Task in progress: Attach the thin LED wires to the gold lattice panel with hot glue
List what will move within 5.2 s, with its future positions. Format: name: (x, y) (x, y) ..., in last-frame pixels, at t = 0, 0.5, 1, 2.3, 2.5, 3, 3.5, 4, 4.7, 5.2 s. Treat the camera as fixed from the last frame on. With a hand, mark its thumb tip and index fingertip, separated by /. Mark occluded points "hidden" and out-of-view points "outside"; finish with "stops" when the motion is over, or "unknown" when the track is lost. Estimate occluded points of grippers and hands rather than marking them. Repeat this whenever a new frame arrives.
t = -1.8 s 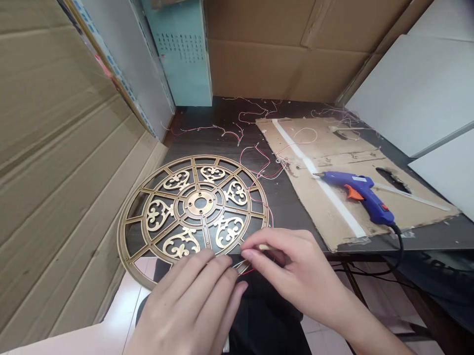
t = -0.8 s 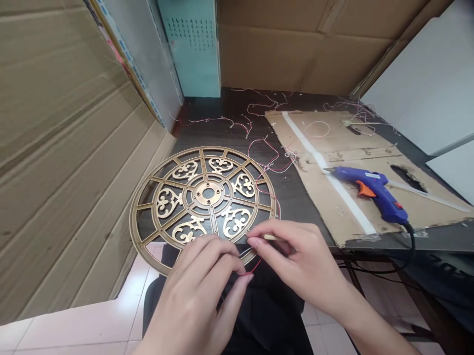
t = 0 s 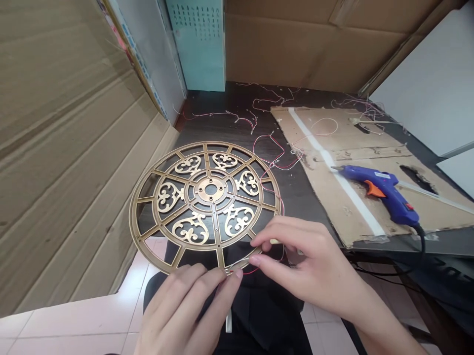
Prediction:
round gold lattice panel: (211, 190) (211, 190) (210, 191) (210, 177) stops
thin wooden stick: (275, 242) (270, 249) (268, 251) (296, 212) (295, 213) (296, 209) (311, 223) (321, 210) (302, 210) (297, 206)
red and white LED wire string: (276, 179) (273, 177) (273, 175) (273, 170) (273, 170) (274, 169) (280, 168) (286, 166) (280, 174) (274, 174)
left hand: (214, 297)/(235, 278) (201, 320)/(235, 286) (214, 311)/(232, 282) (239, 259)/(246, 248) (253, 260)/(261, 242) (270, 253)/(268, 219) (260, 238)/(284, 219) (260, 237)/(284, 221) (235, 219)/(244, 208) (247, 265)/(254, 267)
right hand: (254, 257)/(252, 252) (256, 252)/(251, 258) (251, 256)/(246, 259) (281, 214)/(272, 215) (282, 215)/(272, 216) (283, 213)/(276, 215) (273, 213)/(264, 218) (274, 209)/(273, 218) (279, 217)/(289, 233) (281, 217)/(296, 232)

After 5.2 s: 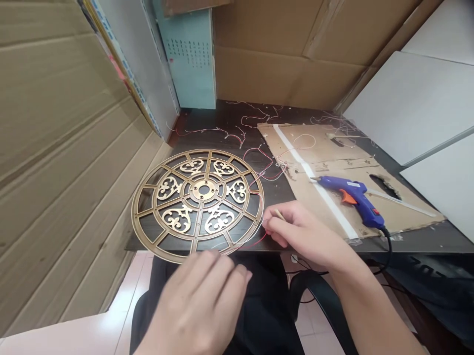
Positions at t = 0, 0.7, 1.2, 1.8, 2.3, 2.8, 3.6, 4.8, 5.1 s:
round gold lattice panel: (204, 190) (204, 190) (204, 190) (204, 190) (200, 194) (198, 197) (194, 203) (202, 185) (198, 184)
blue hot glue gun: (353, 191) (353, 191) (353, 191) (353, 191) (353, 191) (353, 191) (353, 191) (344, 186) (346, 188)
thin wooden stick: (281, 215) (281, 213) (272, 205) (267, 203) (265, 212) (262, 225) (292, 277) (292, 207) (292, 207)
red and white LED wire string: (260, 186) (259, 185) (255, 183) (252, 183) (253, 186) (251, 190) (253, 193) (254, 184) (252, 184)
left hand: (236, 272)/(242, 274) (259, 235)/(258, 235) (236, 233)/(242, 234) (254, 281)/(264, 261) (222, 280)/(250, 243) (228, 264)/(245, 248) (194, 287)/(229, 278) (212, 247)/(228, 244) (211, 247)/(226, 243)
right hand: (267, 225)/(280, 239) (266, 227)/(272, 238) (260, 218)/(272, 230) (260, 219)/(272, 227) (257, 230)/(270, 239) (250, 243)/(262, 254) (257, 264)/(256, 267) (328, 189)/(352, 185) (334, 194)/(351, 197)

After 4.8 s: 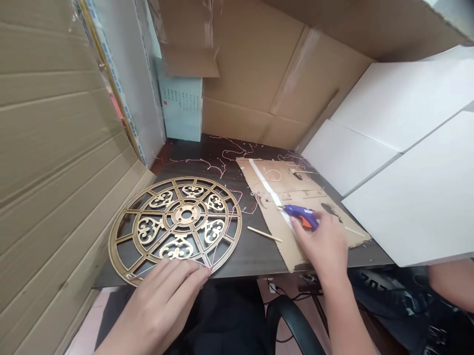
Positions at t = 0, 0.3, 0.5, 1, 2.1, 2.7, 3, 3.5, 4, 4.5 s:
blue hot glue gun: (304, 215) (306, 216) (308, 217) (279, 241) (260, 253) (259, 255) (260, 257) stops
left hand: (193, 277)/(209, 273) (192, 278)/(207, 272) (182, 286)/(204, 279) (179, 297)/(205, 285) (189, 300)/(204, 288) stops
right hand: (292, 218)/(309, 214) (297, 222)/(311, 224) (302, 225)/(314, 225) (275, 256)/(287, 243) (264, 267)/(269, 253) (264, 268)/(269, 256) (263, 269)/(269, 257) (267, 270)/(274, 260) stops

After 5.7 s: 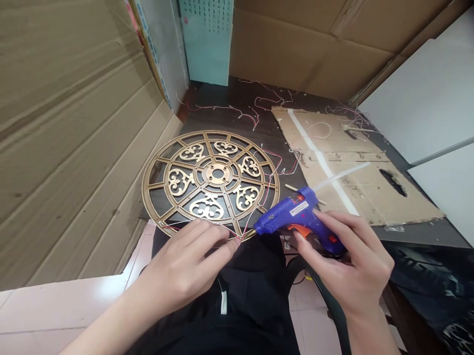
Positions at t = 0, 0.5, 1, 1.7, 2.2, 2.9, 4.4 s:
blue hot glue gun: (300, 214) (301, 214) (302, 213) (300, 213) (301, 214) (305, 213) (370, 185)
right hand: (305, 229)/(313, 215) (303, 229)/(314, 215) (302, 230)/(313, 214) (302, 229)/(313, 214) (303, 228)/(313, 215) (306, 229)/(317, 214) (263, 256)/(246, 244)

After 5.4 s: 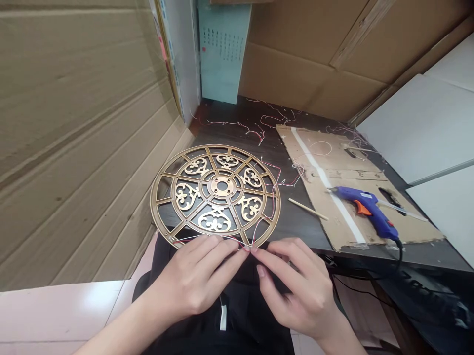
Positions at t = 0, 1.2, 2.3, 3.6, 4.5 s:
left hand: (229, 260)/(245, 252) (230, 261)/(245, 251) (238, 270)/(251, 254) (232, 264)/(251, 254) (240, 271)/(252, 257)
right hand: (267, 264)/(253, 251) (265, 245)/(261, 244) (261, 268)/(255, 263) (267, 260)/(265, 259) (265, 254)/(260, 253)

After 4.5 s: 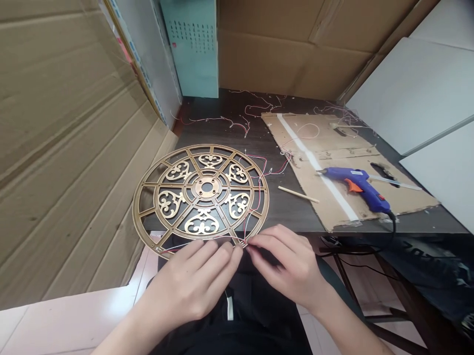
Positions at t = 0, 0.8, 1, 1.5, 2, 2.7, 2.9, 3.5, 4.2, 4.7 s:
thin wooden stick: (298, 194) (298, 194) (298, 194) (298, 194) (300, 195) (265, 229) (265, 230) (264, 233) stops
left hand: (228, 265)/(241, 249) (222, 263)/(238, 256) (221, 262)/(239, 254) (222, 263)/(239, 255) (220, 272)/(238, 256) (231, 264)/(240, 250) stops
right hand: (255, 245)/(249, 245) (258, 243)/(250, 249) (260, 241)/(250, 249) (258, 246)/(250, 251) (296, 195)/(307, 205) (258, 232)/(255, 238) (256, 234)/(254, 239) (254, 238)/(254, 243) stops

